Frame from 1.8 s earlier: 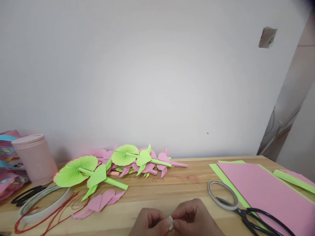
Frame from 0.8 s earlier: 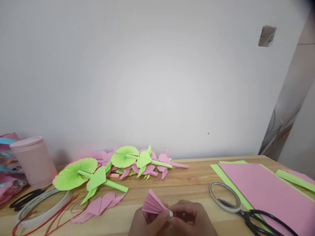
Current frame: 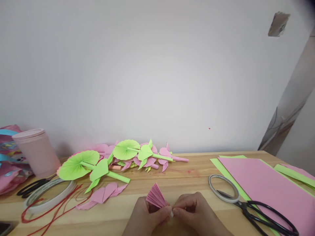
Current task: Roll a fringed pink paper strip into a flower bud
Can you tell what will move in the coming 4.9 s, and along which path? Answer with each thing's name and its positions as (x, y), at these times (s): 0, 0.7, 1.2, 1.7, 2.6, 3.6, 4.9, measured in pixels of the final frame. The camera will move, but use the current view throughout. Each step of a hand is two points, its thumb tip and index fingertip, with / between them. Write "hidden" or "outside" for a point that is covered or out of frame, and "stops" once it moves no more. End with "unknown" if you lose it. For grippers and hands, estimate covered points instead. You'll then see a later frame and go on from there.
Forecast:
left hand: (172, 206)/(164, 217) (172, 207)/(165, 216) (171, 208)/(172, 207) (172, 207)/(172, 205) (173, 200)/(165, 186) (174, 203)/(156, 183) (174, 207)/(159, 186)
right hand: (173, 211)/(169, 214) (173, 213)/(169, 214) (172, 210)/(169, 209) (172, 206)/(170, 204) (174, 206)/(172, 209) (172, 207)/(167, 204) (173, 209)/(168, 209)

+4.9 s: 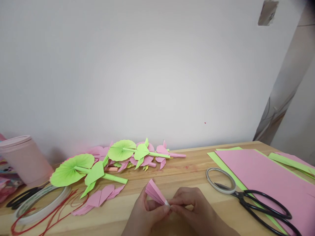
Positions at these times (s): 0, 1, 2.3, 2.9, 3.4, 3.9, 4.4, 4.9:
left hand: (171, 204)/(157, 184) (173, 207)/(152, 180) (172, 208)/(153, 181) (172, 209)/(153, 182) (171, 210)/(152, 183) (172, 208)/(153, 182) (171, 208)/(153, 182) (167, 199)/(148, 175)

